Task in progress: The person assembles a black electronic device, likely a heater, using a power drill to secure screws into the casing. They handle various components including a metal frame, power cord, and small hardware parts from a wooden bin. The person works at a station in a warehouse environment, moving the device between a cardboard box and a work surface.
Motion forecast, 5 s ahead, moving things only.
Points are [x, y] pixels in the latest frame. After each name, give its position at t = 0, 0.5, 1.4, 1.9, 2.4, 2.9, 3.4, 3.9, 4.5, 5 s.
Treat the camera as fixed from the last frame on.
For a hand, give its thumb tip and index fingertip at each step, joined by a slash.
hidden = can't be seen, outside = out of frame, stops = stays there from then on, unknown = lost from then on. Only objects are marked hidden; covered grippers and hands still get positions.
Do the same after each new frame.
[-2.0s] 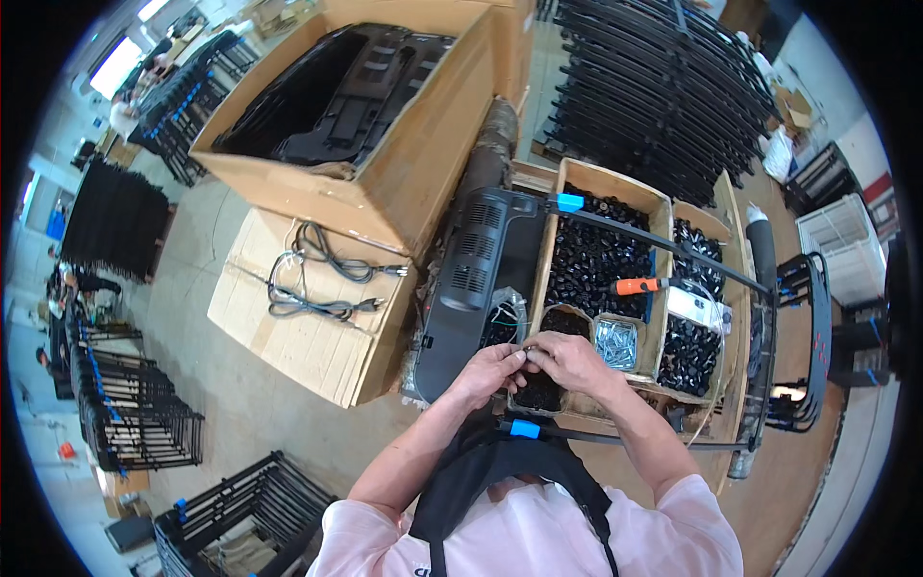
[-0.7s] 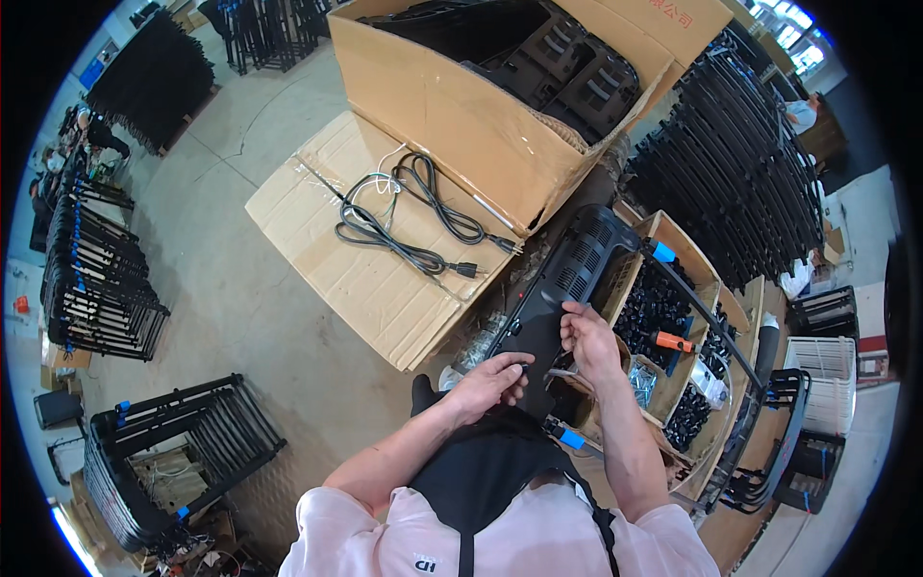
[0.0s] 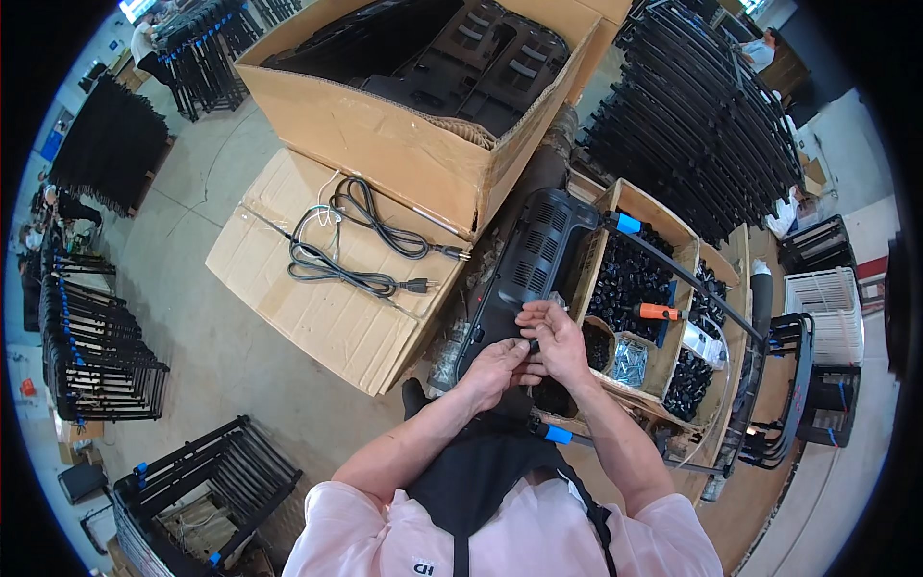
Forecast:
handful of small black screws: hidden hidden hidden hidden hidden [590, 335] [595, 344] [593, 373] [565, 364] [558, 319]
left hand: [526, 343]/[538, 349] [516, 311]/[534, 316] [530, 340]/[542, 342] [559, 359]/[567, 364] [562, 363]/[569, 367] [574, 338]/[583, 342] [581, 328]/[595, 329] [604, 351]/[611, 353] [566, 339]/[574, 344] [555, 291]/[564, 292]
right hand: [539, 325]/[526, 309] [533, 316]/[533, 299] [562, 255]/[559, 240] [577, 357]/[561, 349] [574, 352]/[564, 347] [595, 343]/[590, 336] [618, 350]/[614, 339] [642, 308]/[646, 307] [632, 305]/[643, 293] [635, 323]/[646, 291]

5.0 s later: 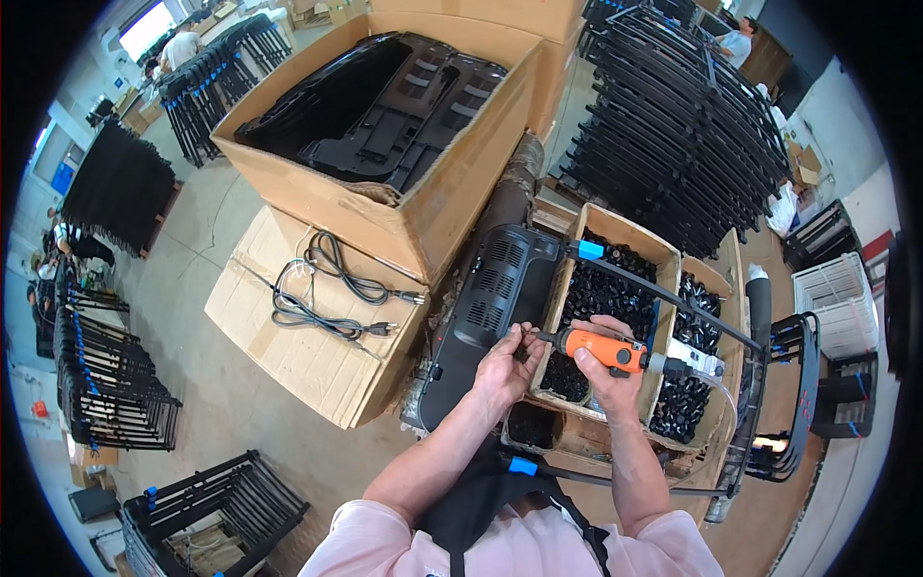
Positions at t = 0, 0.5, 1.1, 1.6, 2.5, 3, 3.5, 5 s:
orange pneumatic screwdriver: [606, 351] [571, 339] [545, 261] [526, 247] [505, 219] [533, 292] [531, 288] [531, 356]
handful of small black screws: [519, 353] [503, 344] [508, 357] [503, 354] [492, 347] [487, 321] [493, 324] [477, 382]
left hand: [515, 326]/[524, 327] [495, 317]/[509, 315] [510, 330]/[526, 332] [506, 332]/[520, 328] [492, 318]/[505, 320] [474, 294]/[485, 297] [481, 300]/[497, 298] [466, 351]/[482, 356]
right hand: [581, 354]/[597, 319] [551, 342]/[572, 310] [523, 263]/[540, 237] [505, 251]/[520, 227] [486, 236]/[495, 216] [513, 299]/[528, 264] [510, 294]/[527, 262] [514, 363]/[528, 324]

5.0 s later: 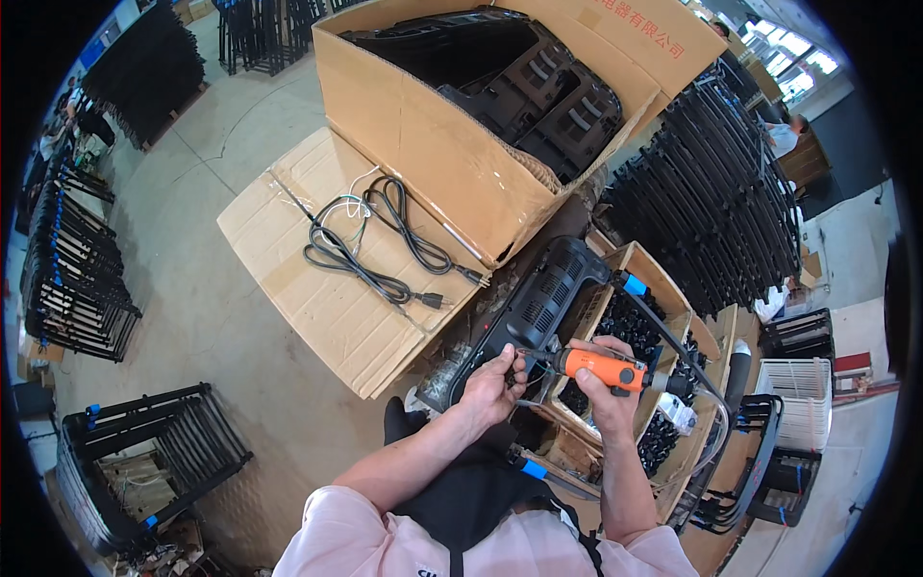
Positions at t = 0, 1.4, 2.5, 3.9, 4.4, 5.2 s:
orange pneumatic screwdriver: [604, 369] [541, 361] [567, 407] [565, 395] [530, 394] [599, 433]
handful of small black screws: [511, 378] [501, 420] [493, 400] [498, 393] [499, 411] [497, 416]
left hand: [507, 345]/[521, 353] [506, 394]/[517, 398] [480, 370]/[501, 375] [483, 367]/[506, 365] [497, 388]/[515, 390] [501, 396]/[516, 395]
right hand: [581, 371]/[598, 339] [520, 365]/[531, 333] [545, 413]/[561, 374] [541, 399]/[561, 364] [511, 397]/[523, 365] [572, 442]/[602, 405]

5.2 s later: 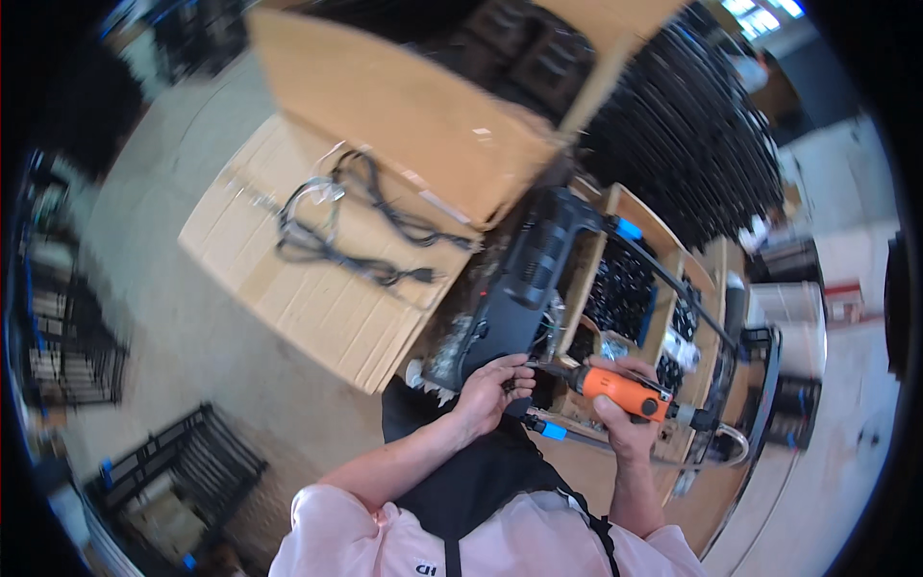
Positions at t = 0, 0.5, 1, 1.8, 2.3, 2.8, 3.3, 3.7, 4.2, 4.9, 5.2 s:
black metal frame with vented plastic cover: [519, 288] [519, 288] [519, 288] [523, 294] [508, 286] [479, 311] hidden [270, 342] [286, 327] [279, 320] [275, 321]
orange pneumatic screwdriver: [625, 394] [633, 515] [605, 465] [580, 407] stops
left hand: [510, 364]/[525, 360] [598, 321]/[605, 328] [571, 435]/[550, 424] [559, 419]/[536, 415] [556, 448]/[540, 435] [509, 446]/[518, 447] [193, 445]/[205, 427] [186, 343]/[187, 335] [217, 286]/[211, 279] [353, 368]/[381, 363] [349, 367]/[373, 358]
right hand: [596, 405]/[620, 363] [611, 516]/[627, 502] [595, 453]/[591, 450] [640, 420]/[629, 412] [656, 259]/[654, 270] [741, 290]/[734, 279] [671, 572]/[701, 520] [457, 474]/[457, 459] [385, 411]/[384, 398] [412, 435]/[418, 421] [445, 455]/[450, 442]

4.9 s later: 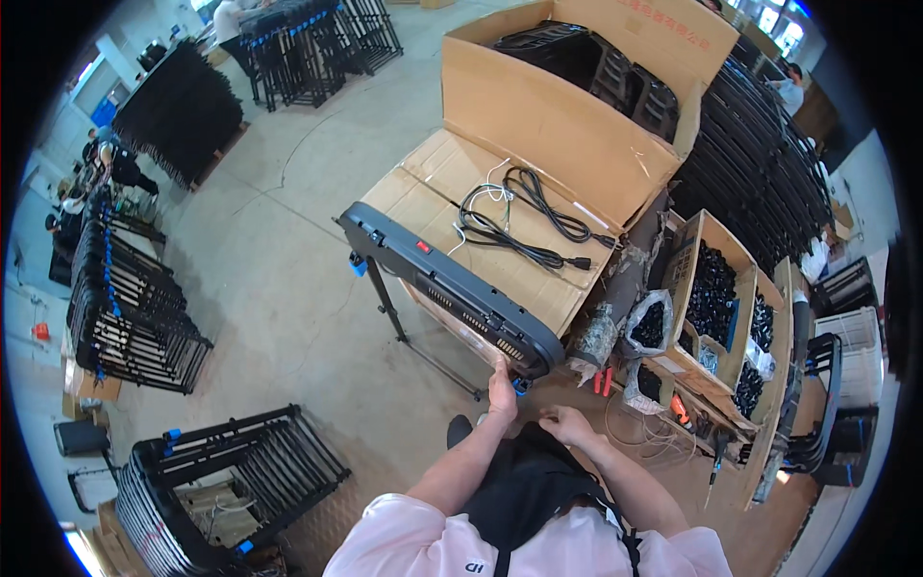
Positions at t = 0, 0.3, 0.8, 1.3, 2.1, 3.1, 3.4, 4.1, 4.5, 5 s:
black metal frame with red switch: hidden hidden hidden hidden [817, 434] [808, 463] [788, 501] [757, 523] [813, 435] [736, 358]
left hand: [497, 356]/[520, 356] [494, 354]/[515, 349] [470, 373]/[481, 377] [535, 454]/[527, 456] [607, 421]/[596, 422] [746, 461]/[741, 456] [785, 523]/[778, 526] [770, 544]/[765, 540] [786, 440]/[783, 437] [610, 311]/[599, 309]
right hand: [542, 423]/[545, 414] [570, 443]/[572, 435] [610, 455]/[609, 446] [641, 501]/[640, 497] [810, 476]/[807, 477] [816, 489]/[807, 493] [777, 536]/[771, 535] [695, 555]/[696, 546] [761, 541]/[762, 529] [783, 478]/[780, 479]

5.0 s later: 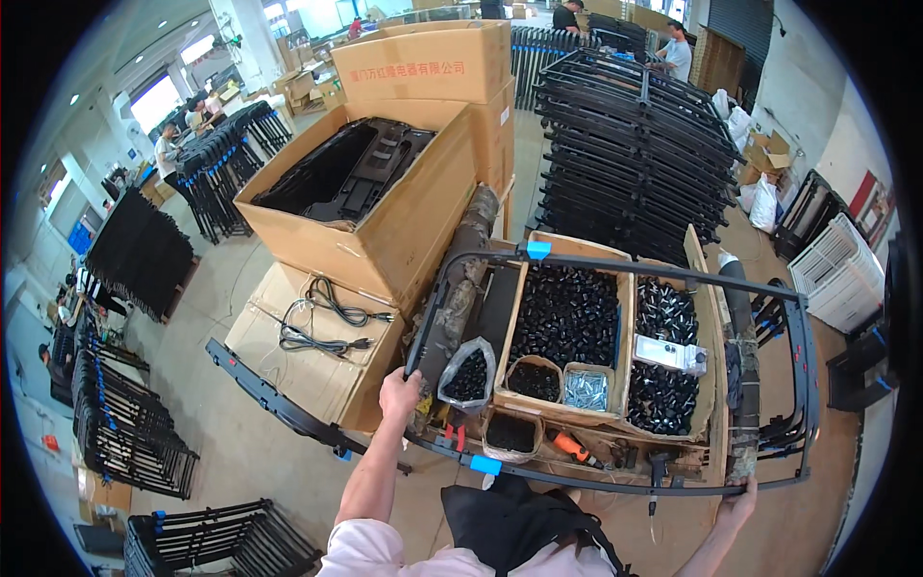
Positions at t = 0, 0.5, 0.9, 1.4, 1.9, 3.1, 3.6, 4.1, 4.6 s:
black metal frame with red switch: [613, 372] [601, 393] [596, 394] [655, 398] stops
black pistol-grip air driver: [658, 469] [658, 469] [652, 464] [685, 508] [793, 498] [779, 493] [779, 496] [793, 489] [795, 332]
left hand: [419, 374]/[416, 374] [405, 381]/[394, 372] [416, 371]/[404, 358] [676, 431]/[675, 429] [799, 477]/[790, 487] [781, 485]/[776, 490] [783, 490]/[777, 495] [799, 484]/[793, 491] [799, 318]/[797, 326]
right hand: [754, 477]/[749, 480] [689, 492]/[688, 488] [640, 473]/[656, 471] [671, 517]/[679, 515] [775, 500]/[768, 512] [759, 500]/[753, 512] [754, 509]/[754, 512] [770, 499]/[766, 505] [784, 344]/[781, 358]

